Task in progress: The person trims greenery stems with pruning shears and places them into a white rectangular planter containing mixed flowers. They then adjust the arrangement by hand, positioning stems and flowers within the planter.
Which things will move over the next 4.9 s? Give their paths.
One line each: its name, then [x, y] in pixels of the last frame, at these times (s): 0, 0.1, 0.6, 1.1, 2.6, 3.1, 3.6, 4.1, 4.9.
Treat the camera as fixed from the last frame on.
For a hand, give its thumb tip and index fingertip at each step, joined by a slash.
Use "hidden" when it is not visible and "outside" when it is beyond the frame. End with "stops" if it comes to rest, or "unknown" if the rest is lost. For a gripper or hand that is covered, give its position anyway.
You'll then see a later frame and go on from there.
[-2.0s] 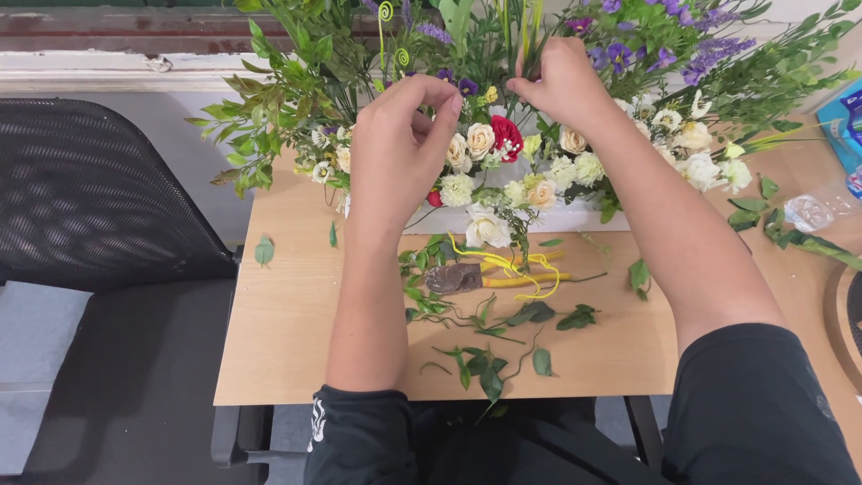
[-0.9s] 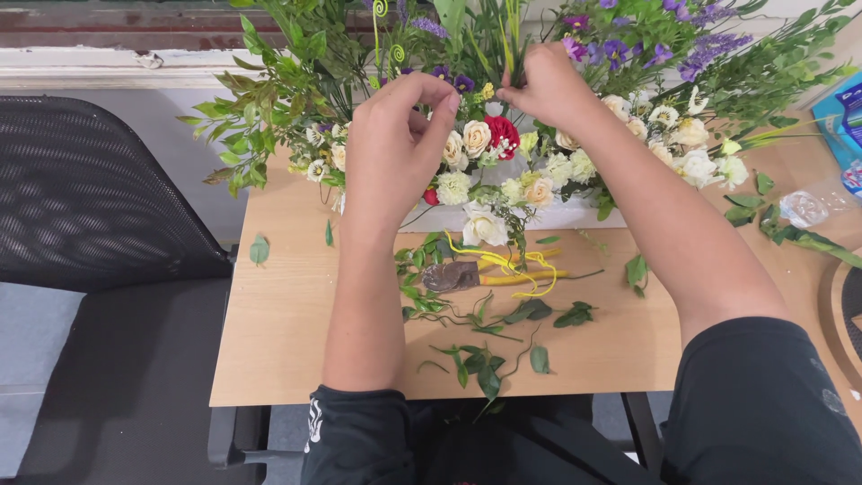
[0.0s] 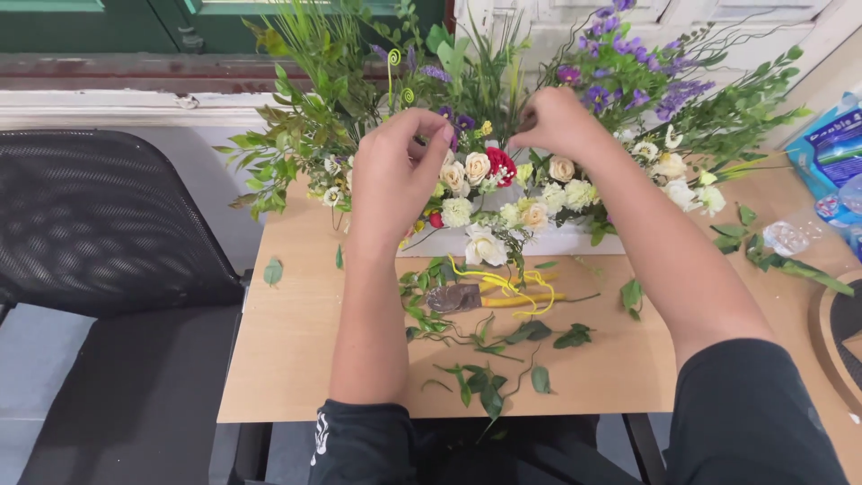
left hand: [444, 132]/[446, 141] [442, 131]/[443, 138] [458, 163]/[460, 151] [473, 204]/[465, 153] [465, 184]/[465, 153] [502, 198]/[507, 172] [483, 193]/[500, 170] [490, 198]/[498, 170] [497, 202]/[500, 162]
right hand: [511, 150]/[517, 139] [525, 145]/[527, 123] [592, 138]/[588, 130] [568, 157]/[566, 147] [542, 173]/[536, 159] [584, 157]/[567, 142] [670, 109]/[682, 80] [628, 124]/[638, 97] [605, 121]/[611, 99]

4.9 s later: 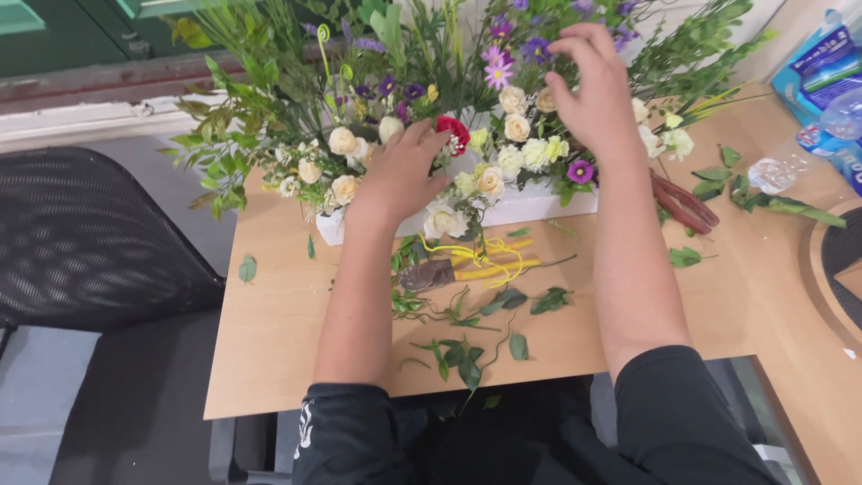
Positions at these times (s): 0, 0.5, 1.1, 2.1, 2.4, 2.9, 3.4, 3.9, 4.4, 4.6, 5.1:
left hand: [446, 173]/[447, 131] [439, 179]/[442, 136] [440, 180]/[441, 136] [440, 181]/[441, 138] [440, 179]/[441, 137] [441, 180]/[441, 136] [441, 180]/[440, 137] [440, 180]/[440, 138] [438, 182]/[448, 172] [435, 183]/[448, 169] [387, 131]/[406, 110]
right hand: [547, 74]/[550, 49] [596, 59]/[608, 35] [633, 45]/[637, 29] [571, 75]/[580, 63] [575, 82]/[577, 56] [608, 71]/[596, 67] [607, 73]/[597, 71] [548, 54]/[554, 54] [484, 98]/[493, 64] [463, 101]/[466, 67] [427, 148]/[423, 137]

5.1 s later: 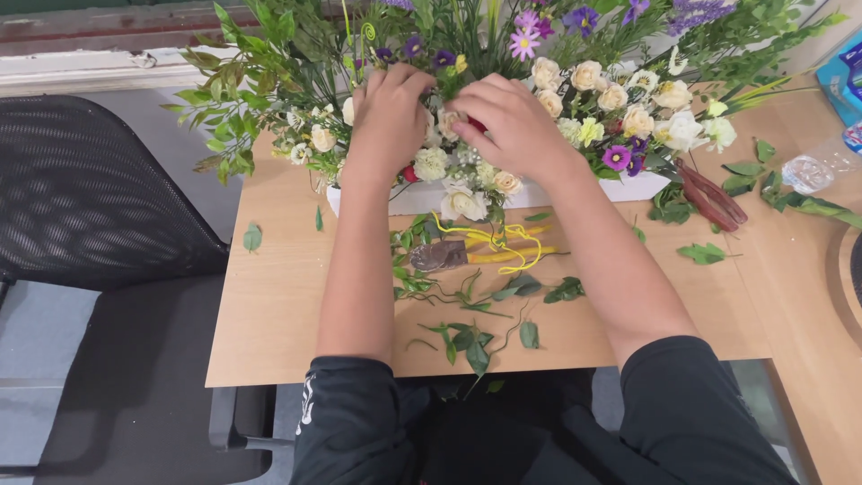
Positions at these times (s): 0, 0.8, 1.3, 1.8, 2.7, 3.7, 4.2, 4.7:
purple flower stem with green leaves: [384, 55] [384, 55] [384, 55] [384, 55] [384, 55] [384, 55] [375, 85] [357, 86]
left hand: [411, 103]/[432, 80] [371, 106]/[386, 61] [385, 140]/[408, 125] [386, 155]/[406, 157] [347, 99]/[370, 85] [382, 114]/[373, 90] [375, 111]/[363, 74] [360, 108]/[349, 79]
right hand: [453, 125]/[449, 111] [476, 117]/[472, 112] [473, 126]/[468, 124] [489, 134]/[488, 139] [496, 137]/[498, 148] stops

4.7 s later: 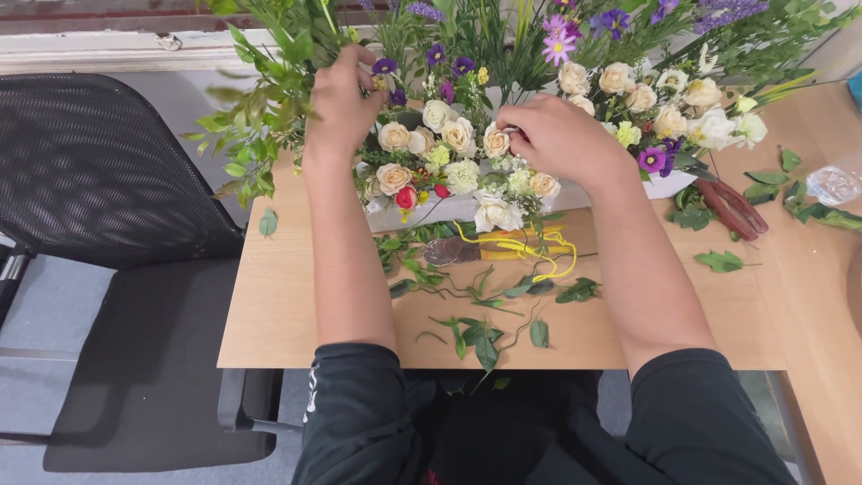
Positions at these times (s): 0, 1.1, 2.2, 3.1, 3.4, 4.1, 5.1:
left hand: [383, 96]/[374, 67] [376, 91]/[376, 67] [403, 101]/[384, 72] [391, 88]/[386, 86] [388, 84]/[386, 94] [383, 95]/[380, 98] [377, 79]/[380, 85]

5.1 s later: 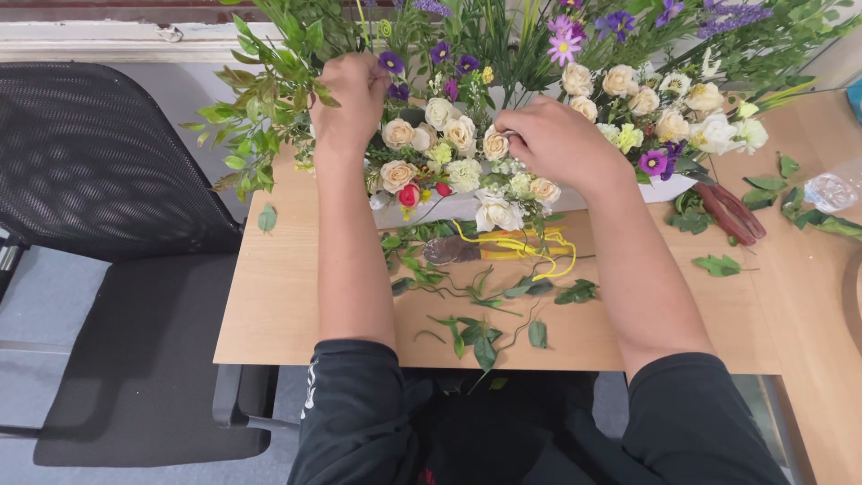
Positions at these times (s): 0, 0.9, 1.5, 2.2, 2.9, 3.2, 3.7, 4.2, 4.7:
purple flower stem with green leaves: [389, 67] [407, 46] [437, 68] [457, 83] [466, 54] [443, 16] [398, 7] stops
left hand: [382, 78]/[385, 84] [383, 32]/[390, 11] [427, 50]/[430, 52] [428, 45]/[423, 11] [395, 79]/[404, 89] [389, 68]/[399, 87] [383, 59]/[388, 66] [390, 69]/[389, 56] [389, 50]/[388, 40]
right hand: [515, 136]/[518, 147] [512, 130]/[501, 126] [464, 132]/[467, 83] [468, 127]/[468, 106] [472, 91]/[467, 70] [449, 49]/[445, 27] [413, 22]/outside [411, 27]/[423, 39] [408, 19]/[419, 33]

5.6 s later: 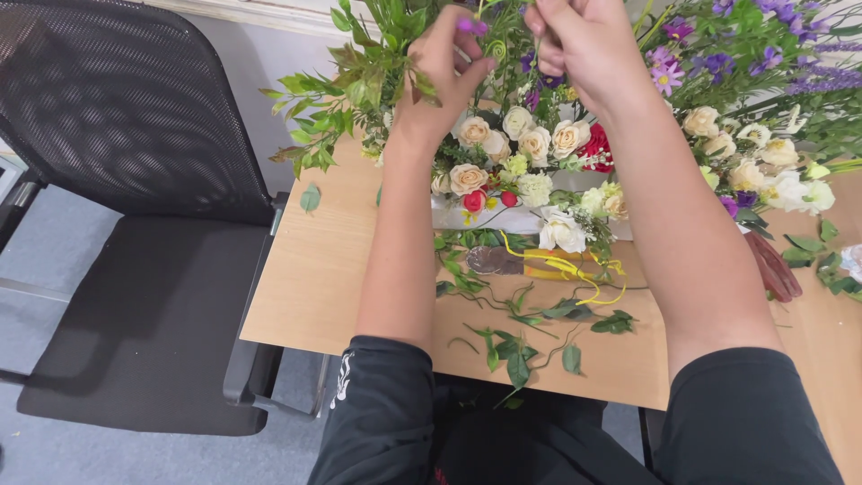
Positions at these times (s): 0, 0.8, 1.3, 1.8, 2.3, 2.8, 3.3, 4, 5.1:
purple flower stem with green leaves: [531, 24] [520, 38] [516, 20] [505, 43] [487, 73] [482, 75] [479, 84] [521, 80] [521, 80]
left hand: [492, 60]/[481, 33] [474, 127]/[450, 113] [432, 116]/[449, 108] [405, 116]/[440, 73] [423, 102]/[450, 76] [425, 106]/[449, 76] [429, 96]/[460, 67] [486, 112]/[514, 108] [521, 149]/[543, 141]
right hand: outside/[539, 21] [502, 82]/[513, 88] [497, 65]/[498, 60] [488, 85]/[492, 82] [479, 114]/[476, 105] [474, 117]/[467, 112] [476, 127]/[475, 110] [619, 105]/[605, 87] [597, 158]/[591, 143]

